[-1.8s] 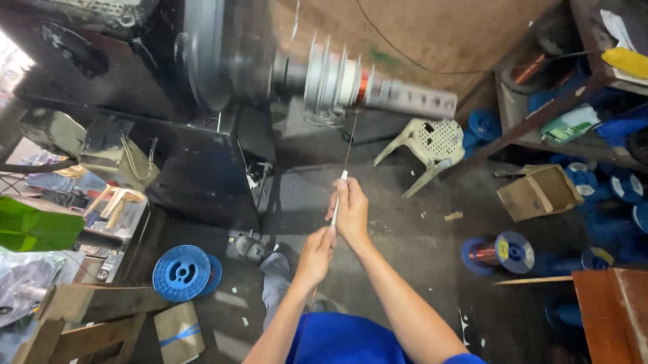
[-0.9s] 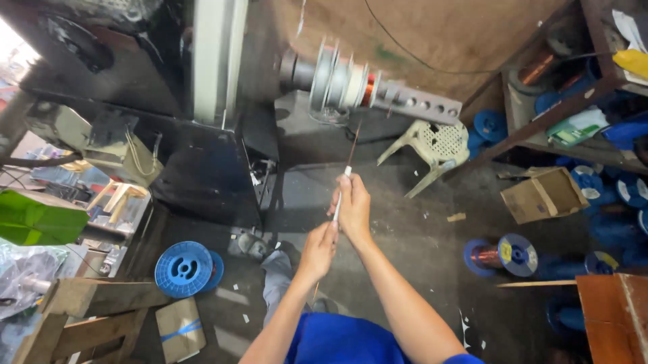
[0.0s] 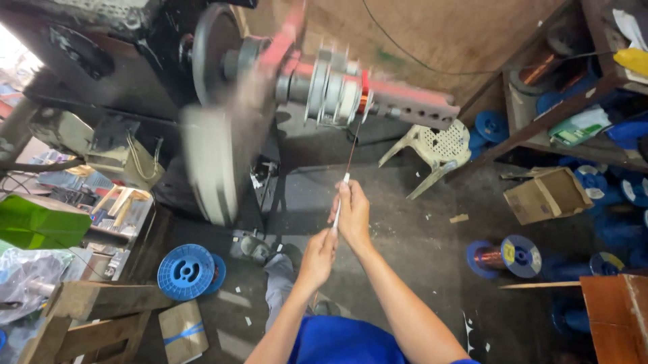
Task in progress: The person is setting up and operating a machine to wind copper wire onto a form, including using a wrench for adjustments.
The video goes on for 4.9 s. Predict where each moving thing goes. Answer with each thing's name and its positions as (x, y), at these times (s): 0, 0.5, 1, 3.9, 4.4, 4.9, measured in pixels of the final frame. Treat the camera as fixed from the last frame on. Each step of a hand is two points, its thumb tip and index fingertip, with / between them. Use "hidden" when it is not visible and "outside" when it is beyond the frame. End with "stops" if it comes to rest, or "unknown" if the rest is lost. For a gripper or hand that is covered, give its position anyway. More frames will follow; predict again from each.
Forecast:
white wire guide tube: (339, 205) (342, 201) (345, 204) (345, 139) (327, 160) (324, 218)
copper wire strand: (353, 148) (355, 142) (354, 148) (362, 87) (338, 108) hidden
right hand: (345, 184)/(335, 189) (349, 176)/(338, 180) (349, 182)/(339, 186) (356, 105)/(341, 115) (332, 132)/(323, 134) (322, 188)/(314, 190)

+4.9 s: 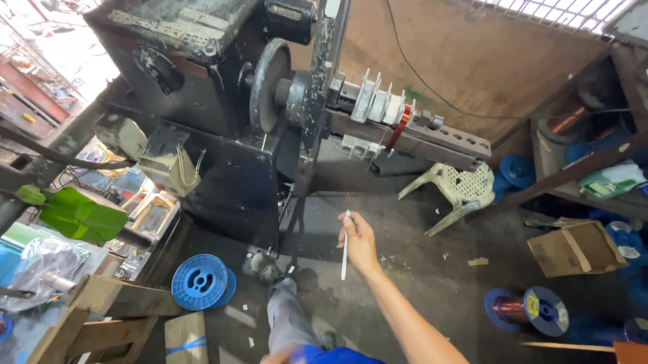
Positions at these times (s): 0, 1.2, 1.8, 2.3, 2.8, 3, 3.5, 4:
white wire guide tube: (345, 246) (350, 244) (352, 236) (354, 235) (354, 229) (354, 230) (361, 213) (360, 215)
copper wire strand: hidden (367, 186) (371, 177) (369, 181) (373, 174) (374, 170) stops
left hand: (306, 344)/(308, 331) (337, 284)/(347, 278) (339, 277)/(350, 270) (345, 264)/(354, 268) (348, 255)/(349, 270) (347, 253)/(351, 268) (352, 240)/(357, 256) (352, 239)/(359, 255)
right hand: (347, 216)/(338, 217) (355, 216)/(346, 218) (358, 208)/(349, 210) (360, 206)/(349, 208) (360, 207)/(350, 208) (361, 204)/(351, 205) (369, 190)/(358, 191) (369, 189)/(358, 190)

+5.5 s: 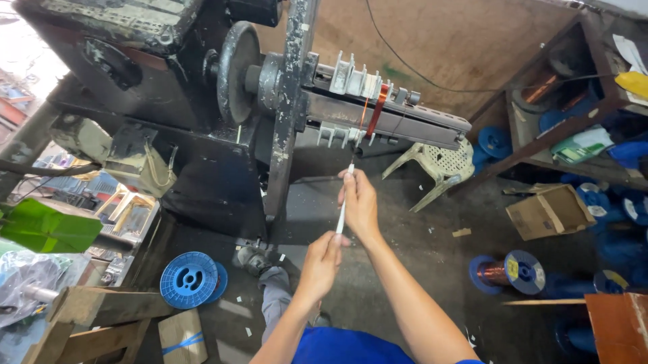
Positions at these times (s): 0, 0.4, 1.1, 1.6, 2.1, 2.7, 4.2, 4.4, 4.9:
white wire guide tube: (344, 202) (343, 208) (346, 208) (338, 224) (341, 208) (338, 217) (341, 205) (342, 216) (338, 204)
copper wire strand: (356, 145) (353, 157) (356, 154) (349, 168) (351, 158) (351, 162) (355, 149) (352, 167) (352, 151)
left hand: (337, 234)/(348, 245) (337, 233)/(346, 247) (342, 232)/(350, 245) (334, 245)/(341, 257) (336, 233)/(344, 246) (335, 242)/(341, 253) (335, 235)/(339, 248) stops
right hand: (349, 175)/(339, 178) (346, 184)/(338, 188) (349, 185)/(340, 195) (340, 204)/(335, 215) (346, 189)/(337, 201) (342, 199)/(335, 211) (345, 190)/(336, 203) stops

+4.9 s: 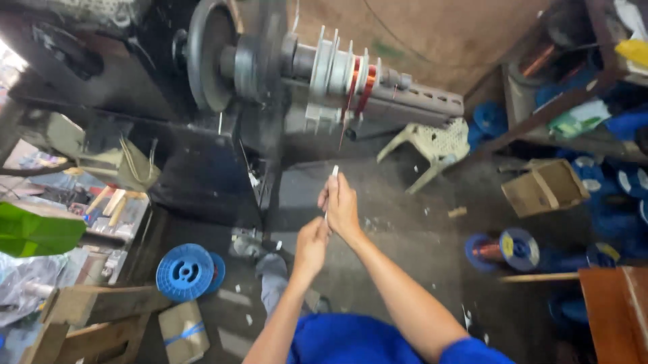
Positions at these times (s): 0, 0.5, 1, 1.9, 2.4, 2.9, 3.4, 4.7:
white wire guide tube: (329, 197) (330, 198) (331, 208) (332, 202) (329, 193) (333, 199) (333, 177) (336, 185)
left hand: (326, 230)/(331, 243) (325, 228)/(328, 243) (324, 230)/(328, 247) (324, 228)/(328, 245) (324, 225)/(327, 243) (325, 225)/(329, 244) (328, 207)/(332, 226) outside
right hand: (334, 184)/(326, 197) (335, 181)/(326, 194) (335, 184)/(325, 197) (336, 181)/(326, 194) (336, 177)/(326, 191) (337, 179)/(330, 196) (336, 156)/(329, 174) (335, 155)/(329, 174)

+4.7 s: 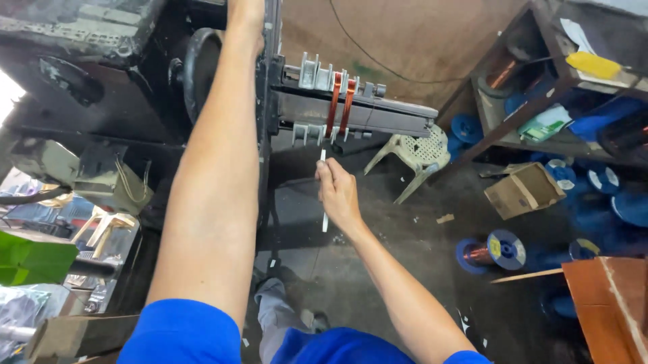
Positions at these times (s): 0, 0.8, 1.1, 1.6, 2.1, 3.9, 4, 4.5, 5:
white wire guide tube: (324, 192) (286, 313) (276, 273) (321, 201) (323, 270) (318, 194) (317, 189) (320, 191) (324, 253)
copper wire strand: (327, 142) (310, 174) (309, 172) (329, 146) (328, 190) (329, 136) (325, 132) (327, 133) (324, 175)
left hand: outside (291, 345)/(302, 336) unknown
right hand: (321, 164)/(317, 183) (273, 291)/(276, 301) (281, 253)/(274, 262) (327, 167)/(319, 167) (323, 228)/(317, 230) (325, 156)/(316, 154) (322, 155)/(314, 154) (325, 156)/(315, 154) (322, 221)/(312, 221)

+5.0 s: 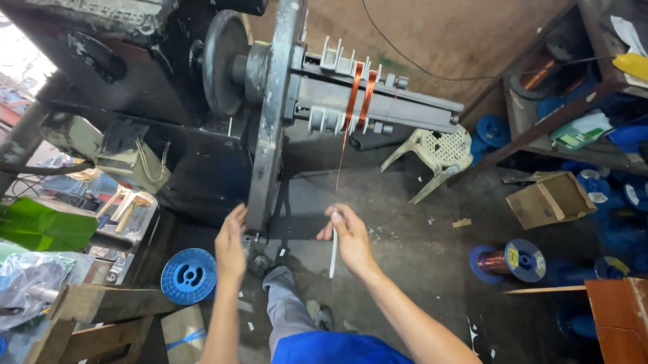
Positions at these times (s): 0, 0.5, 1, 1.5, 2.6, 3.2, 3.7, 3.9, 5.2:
white wire guide tube: (334, 246) (328, 257) (319, 250) (303, 285) (321, 208) stops
copper wire strand: (340, 167) (335, 174) (345, 121) (324, 147) (329, 152) (335, 143) stops
left hand: (233, 218)/(242, 205) (297, 179)/(270, 163) (346, 119)/(352, 125) (316, 172)/(322, 174) (297, 342)/(302, 338) (314, 241)/(324, 236) (314, 236)/(324, 235) stops
right hand: (335, 214)/(325, 213) (328, 227)/(317, 226) (320, 221)/(310, 221) (301, 259)/(296, 264) (324, 175)/(316, 177) stops

